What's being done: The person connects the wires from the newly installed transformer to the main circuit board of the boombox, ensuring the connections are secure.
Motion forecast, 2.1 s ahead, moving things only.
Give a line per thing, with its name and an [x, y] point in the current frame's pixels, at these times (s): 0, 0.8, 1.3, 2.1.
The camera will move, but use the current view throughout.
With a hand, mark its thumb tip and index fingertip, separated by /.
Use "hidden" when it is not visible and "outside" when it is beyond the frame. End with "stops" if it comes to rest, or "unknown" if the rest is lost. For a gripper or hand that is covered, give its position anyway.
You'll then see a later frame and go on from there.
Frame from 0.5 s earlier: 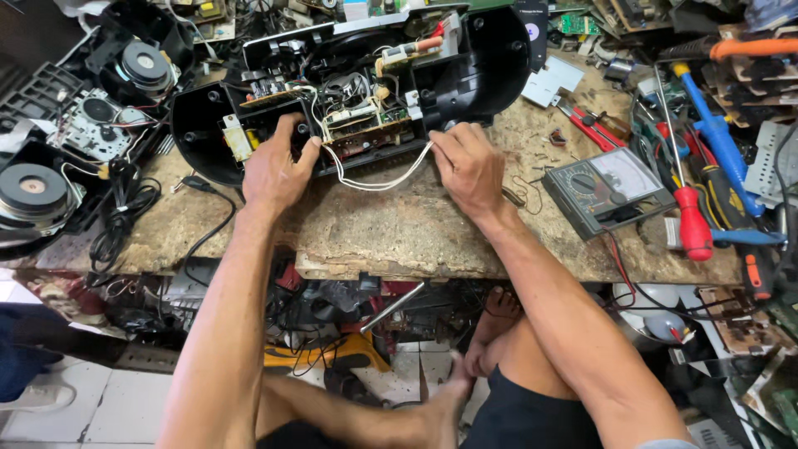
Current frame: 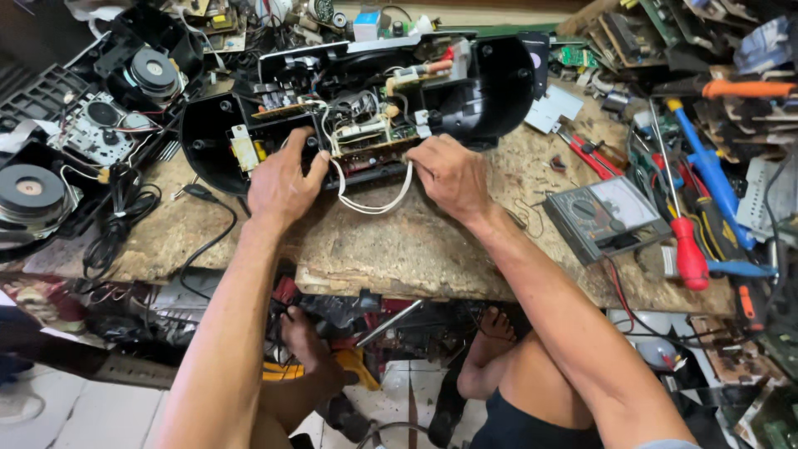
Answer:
white two-strand wire with connector: [375, 210] [372, 206] [359, 199] [380, 204]
right hand: [412, 152]/[413, 157] [411, 165]/[407, 151] [409, 153]/[394, 149] [403, 143]/[405, 145]

